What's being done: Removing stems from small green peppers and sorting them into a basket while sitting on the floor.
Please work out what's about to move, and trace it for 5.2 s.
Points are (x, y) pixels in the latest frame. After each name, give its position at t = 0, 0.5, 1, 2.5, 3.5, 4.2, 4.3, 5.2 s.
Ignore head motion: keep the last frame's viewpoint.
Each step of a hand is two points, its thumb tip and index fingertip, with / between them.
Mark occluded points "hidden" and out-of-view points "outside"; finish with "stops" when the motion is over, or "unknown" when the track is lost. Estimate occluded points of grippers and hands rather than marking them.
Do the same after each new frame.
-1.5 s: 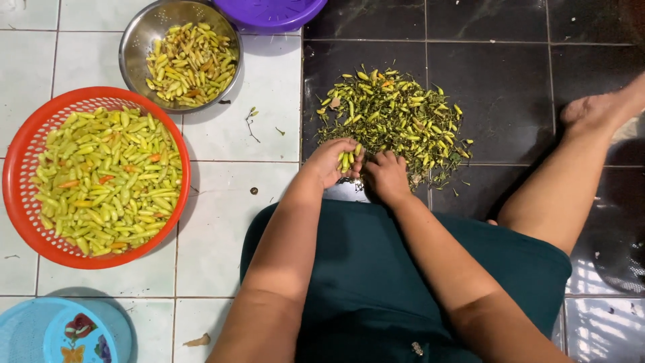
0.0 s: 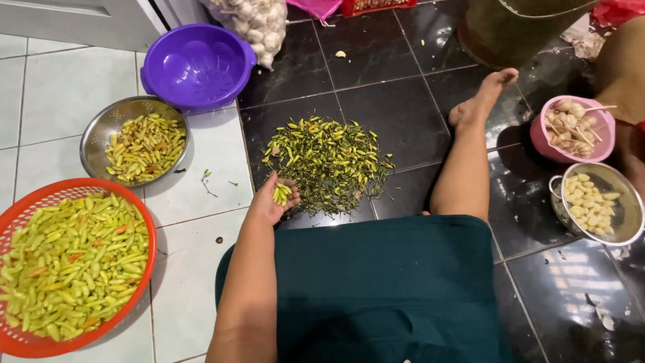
small green pepper: hidden hidden hidden hidden (346, 175) (335, 182) (334, 183) (317, 187)
left hand: (275, 170)/(293, 182) (284, 174)/(300, 184) (270, 169)/(284, 178) (197, 190)/(221, 175) (328, 180)/(326, 178) (336, 184)/(338, 183) (336, 185)/(339, 184) (319, 176)/(325, 179)
right hand: (524, 75)/(511, 86) (307, 117)/(303, 102) unknown

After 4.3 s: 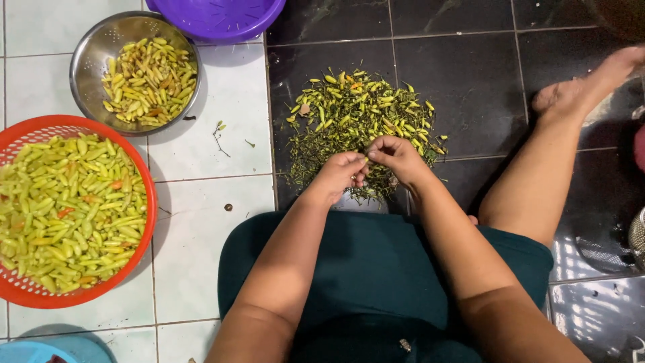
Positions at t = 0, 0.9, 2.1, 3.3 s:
small green pepper: (365, 158) (343, 160) hidden hidden
left hand: (366, 160)/(370, 159) (347, 147)/(354, 151) (370, 157)/(368, 163) (352, 147)/(353, 147)
right hand: (366, 154)/(370, 154) (372, 145)/(376, 141) (369, 146)/(375, 146) (363, 150)/(366, 141)

